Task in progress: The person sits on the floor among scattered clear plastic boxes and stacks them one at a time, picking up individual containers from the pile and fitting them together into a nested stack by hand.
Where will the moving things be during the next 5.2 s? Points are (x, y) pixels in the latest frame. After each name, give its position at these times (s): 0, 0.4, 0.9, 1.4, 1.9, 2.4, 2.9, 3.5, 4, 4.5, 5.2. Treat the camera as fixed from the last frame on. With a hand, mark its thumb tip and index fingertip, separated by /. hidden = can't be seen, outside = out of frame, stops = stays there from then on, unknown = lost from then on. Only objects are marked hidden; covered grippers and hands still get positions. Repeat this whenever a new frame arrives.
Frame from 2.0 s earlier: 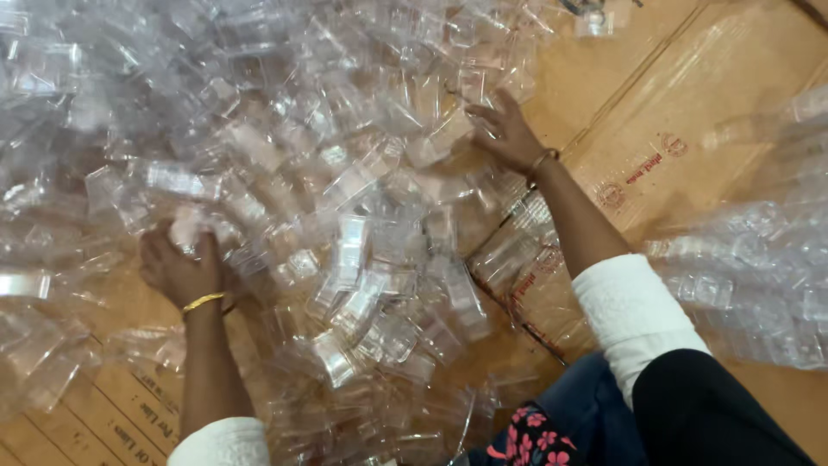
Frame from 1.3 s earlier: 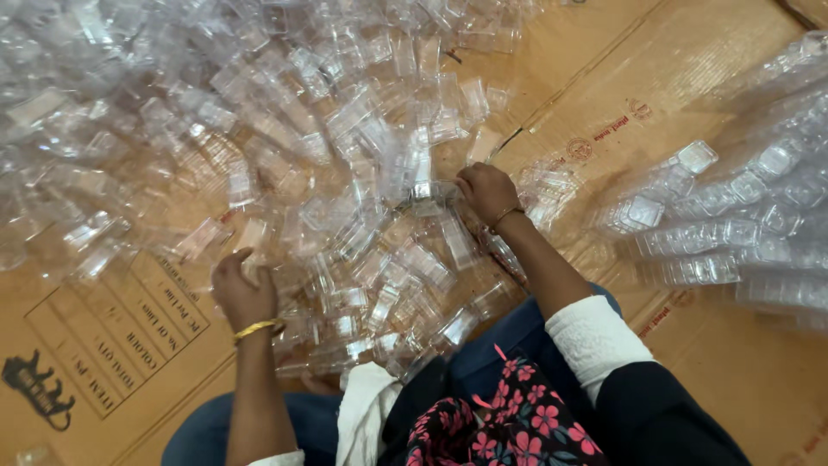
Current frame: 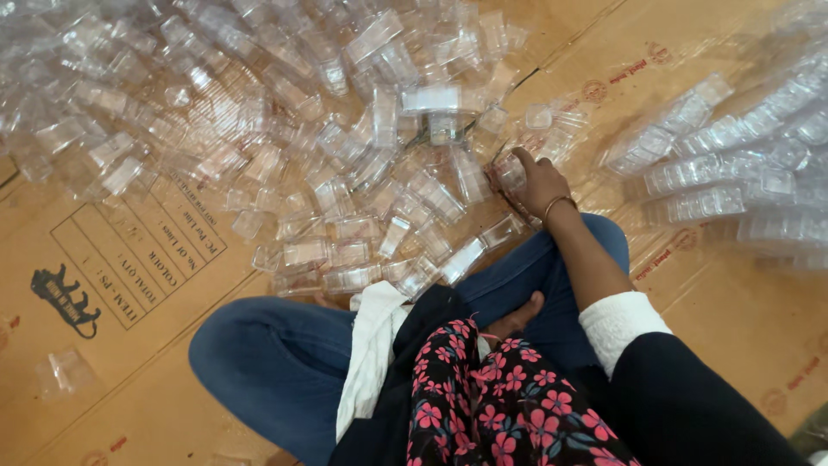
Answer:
short stack of clear plastic boxes: hidden (432, 207) (375, 188) (406, 209) (422, 229) (445, 247) (446, 274) hidden hidden hidden hidden
nested stack of clear plastic boxes: hidden hidden hidden hidden hidden hidden hidden hidden hidden (413, 257) (421, 231)
left hand: (192, 409)/(179, 405) (425, 253)/(411, 201) (348, 169)/(359, 137) (374, 168)/(406, 167) (410, 186)/(440, 179) (435, 223)/(452, 226) (440, 259)/(458, 251) (216, 413)/(181, 395) (174, 410)/(137, 391) (425, 247)/(421, 218) (420, 222)/(420, 193)
right hand: (516, 190)/(518, 150) (452, 235)/(473, 186) (576, 158)/(596, 140) (558, 115)/(569, 100) (463, 201)/(446, 189) (473, 252)/(462, 197) (467, 295)/(451, 242) (541, 166)/(545, 155) (506, 217)/(511, 210) (433, 242)/(420, 236) (458, 202)/(453, 196)

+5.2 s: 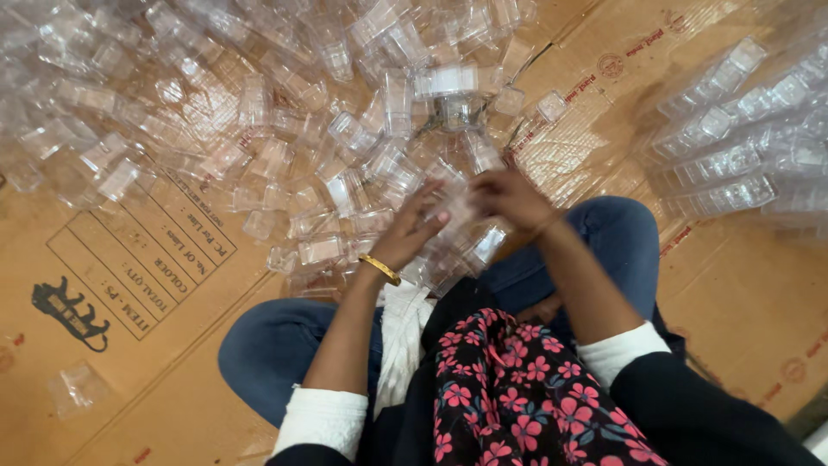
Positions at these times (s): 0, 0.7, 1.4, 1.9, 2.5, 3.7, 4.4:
nested stack of clear plastic boxes: (442, 227) (437, 223) (412, 234) (415, 234) (414, 205) (398, 198) (394, 199)
left hand: (444, 218)/(441, 187) (435, 209)/(430, 173) (392, 188)/(411, 178) (394, 182)/(409, 160) (378, 174)/(373, 148) (360, 179)/(346, 147) (363, 188)/(342, 147)
right hand: (478, 194)/(472, 188) (466, 170)/(464, 174) (433, 180)/(430, 161) (460, 189)/(453, 167) (421, 248)/(444, 188) (417, 259)/(438, 214) (422, 252)/(432, 209)

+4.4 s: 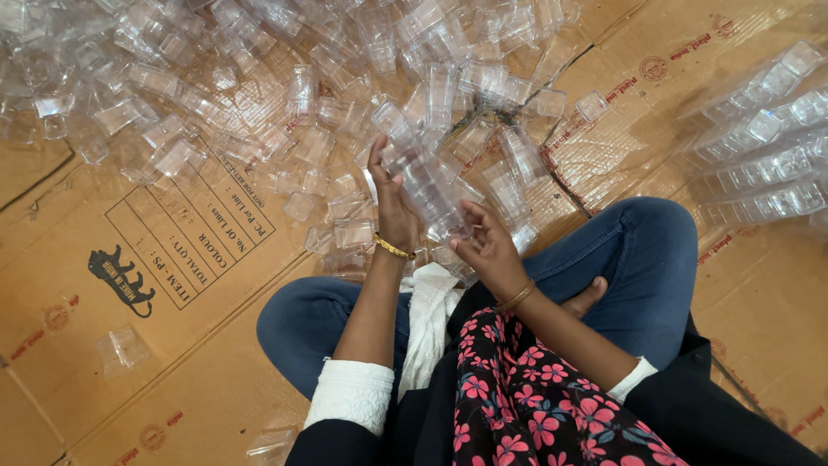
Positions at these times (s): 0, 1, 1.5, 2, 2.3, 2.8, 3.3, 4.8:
nested stack of clear plastic boxes: (428, 189) (445, 182) (412, 163) (419, 179) (429, 197) (466, 224) (455, 208) (439, 208)
left hand: (400, 175)/(382, 137) (441, 184)/(391, 140) (415, 172)/(354, 133) (386, 166)/(395, 132) (397, 168)/(416, 140) (452, 182)/(465, 165) (432, 173)/(441, 153) (384, 158)/(392, 137)
right hand: (451, 243)/(463, 202) (463, 235)/(484, 194) (297, 385)/(256, 354) (493, 140)/(492, 129) (494, 121)/(493, 112) (492, 160)/(484, 153) (482, 241)/(477, 203) (475, 274)/(473, 218)

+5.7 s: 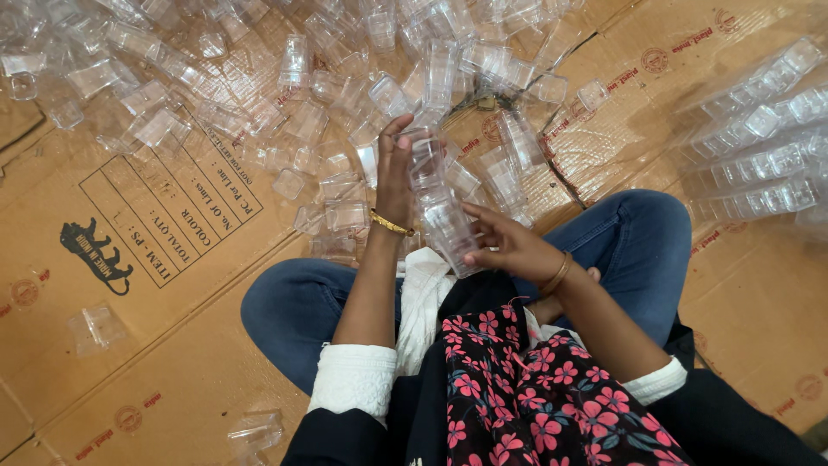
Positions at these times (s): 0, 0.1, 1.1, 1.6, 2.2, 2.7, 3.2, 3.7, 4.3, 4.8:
nested stack of clear plastic boxes: (440, 207) (448, 194) (451, 167) (451, 163) (438, 161) (441, 166) (452, 184) hidden hidden hidden
nested stack of clear plastic boxes: hidden hidden hidden hidden hidden hidden hidden hidden (418, 152) (446, 168)
left hand: (403, 138)/(408, 115) (414, 140)/(417, 116) (419, 143)/(409, 108) (418, 153)/(398, 110) (414, 149)/(395, 107) (416, 145)/(391, 111) (429, 177)/(432, 135) (382, 155)/(374, 125) (382, 135)/(386, 115) (461, 173)/(453, 124)
right hand: (469, 258)/(458, 205) (473, 243)/(468, 196) (477, 220)/(479, 181) (454, 223)/(481, 179) (462, 221)/(484, 172) (447, 232)/(470, 176) (443, 231)/(455, 153) (561, 150)/(551, 119) (605, 149)/(600, 140) (542, 155)/(537, 147)

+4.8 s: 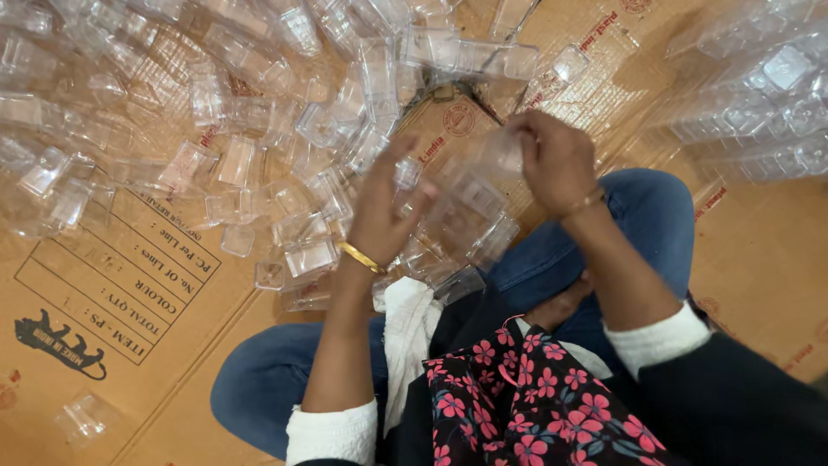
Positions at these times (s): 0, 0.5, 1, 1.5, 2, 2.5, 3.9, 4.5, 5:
nested stack of clear plastic boxes: (411, 188) (403, 202) (431, 213) (429, 198) (392, 151) (392, 145) (404, 142) (408, 164) (413, 168)
left hand: (429, 190)/(409, 135) (380, 156)/(387, 133) (416, 173)/(421, 148) (409, 157)/(395, 111) (344, 135)/(306, 92) (327, 135)/(298, 87) (348, 139)/(318, 99) (362, 163)/(327, 99) (367, 179)/(328, 108)
right hand: (520, 138)/(512, 129) (480, 87)/(489, 34) (496, 130)/(426, 125) (470, 140)/(421, 92) (431, 230)/(420, 169) (420, 232)/(421, 163) (420, 220)/(431, 148) (424, 256)/(443, 168) (420, 254)/(460, 161)

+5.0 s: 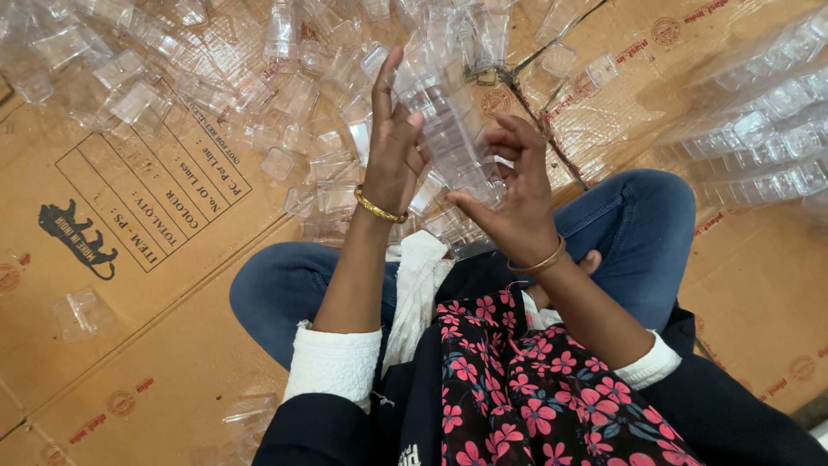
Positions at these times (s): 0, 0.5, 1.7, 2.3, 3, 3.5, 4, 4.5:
nested stack of clear plastic boxes: (450, 129) (453, 129) (775, 200) stops
nested stack of clear plastic boxes: hidden hidden hidden (435, 165) (427, 154) (418, 118) (415, 111) (431, 123)
left hand: (416, 115)/(393, 51) (413, 132)/(397, 52) (318, 80)/(310, 98) (437, 142)/(425, 106) (411, 122)/(409, 81) (386, 101)/(359, 60) (389, 101)/(357, 75) (421, 107)/(382, 84)
right hand: (445, 199)/(500, 116) (445, 195)/(522, 120) (501, 174)/(491, 128) (490, 113)/(472, 115) (475, 86)/(462, 100) (440, 193)/(436, 148) (444, 181)/(436, 140) (457, 161)/(454, 106)

